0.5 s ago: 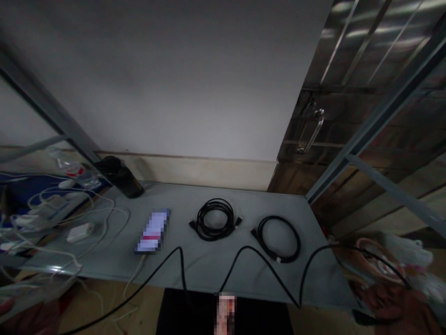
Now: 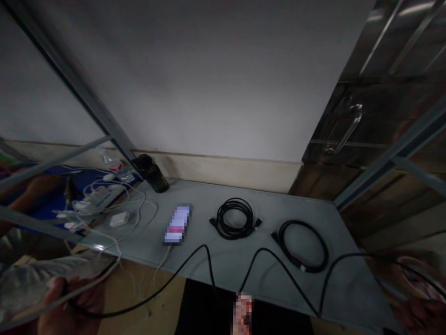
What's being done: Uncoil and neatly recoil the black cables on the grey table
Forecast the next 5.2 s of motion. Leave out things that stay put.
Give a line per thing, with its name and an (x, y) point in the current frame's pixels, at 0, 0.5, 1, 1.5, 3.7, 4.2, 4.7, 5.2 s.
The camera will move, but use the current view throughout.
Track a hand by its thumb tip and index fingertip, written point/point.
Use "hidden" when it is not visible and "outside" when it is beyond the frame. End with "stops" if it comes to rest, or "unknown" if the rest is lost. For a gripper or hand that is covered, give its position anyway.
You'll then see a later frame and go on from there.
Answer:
black cable: hidden (243, 255) (230, 268) (234, 262) (231, 221) stops

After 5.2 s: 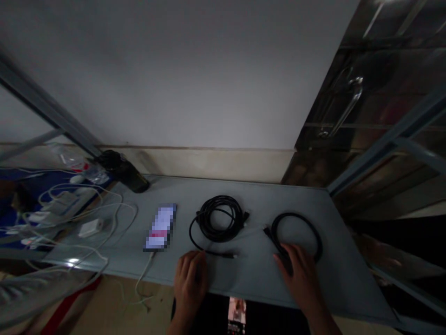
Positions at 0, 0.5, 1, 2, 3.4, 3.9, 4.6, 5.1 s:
black cable: (218, 222) (219, 223) (223, 227) (228, 220) (224, 220) stops
black cable: (296, 238) (296, 238) (296, 238) (296, 238) (300, 245) (261, 273) (276, 246) (280, 246)
left hand: (203, 262)/(207, 253) (216, 253)/(215, 245) (222, 257)/(219, 253) (224, 218)/(222, 205) (253, 292)/(256, 288) (251, 289)/(254, 271) (145, 264)/(160, 252) (124, 266)/(140, 253)
right hand: (275, 258)/(280, 246) (277, 258)/(280, 253) (278, 258)/(280, 253) (278, 258)/(280, 253) (283, 262)/(284, 258) (276, 299)/(268, 287) outside/(416, 315) outside/(436, 327)

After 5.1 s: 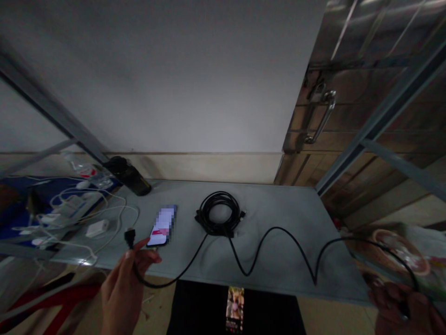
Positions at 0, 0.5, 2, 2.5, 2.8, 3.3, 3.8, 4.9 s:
black cable: (266, 233) (266, 233) (234, 228) (222, 213) (220, 213) (223, 219) (239, 228) (251, 233)
coiled black cable bundle: (220, 213) (220, 213) (220, 213) (220, 213) (219, 212) (222, 220) (238, 230) (251, 234)
left hand: (134, 250)/(146, 242) (142, 249)/(152, 243) (226, 219)/(230, 218) (209, 209)/(207, 201) (209, 214)/(203, 201) (221, 246)/(220, 228) (232, 253)/(232, 237) (205, 242)/(205, 232)
right hand: (432, 301)/(399, 297) (412, 292)/(392, 293) (224, 260)/(229, 254) (222, 233)/(222, 227) (212, 246)/(217, 221) (218, 244)/(223, 231) (240, 252)/(244, 242) (290, 265)/(297, 254)

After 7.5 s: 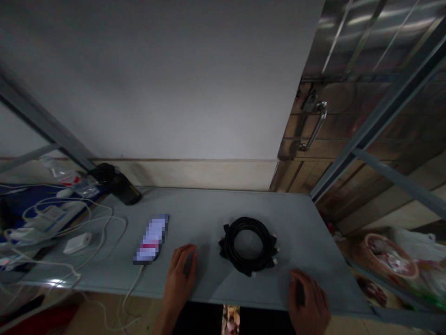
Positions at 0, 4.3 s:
black cable: (247, 244) (316, 213)
right hand: (293, 281)/(293, 274) (315, 227)/(303, 231)

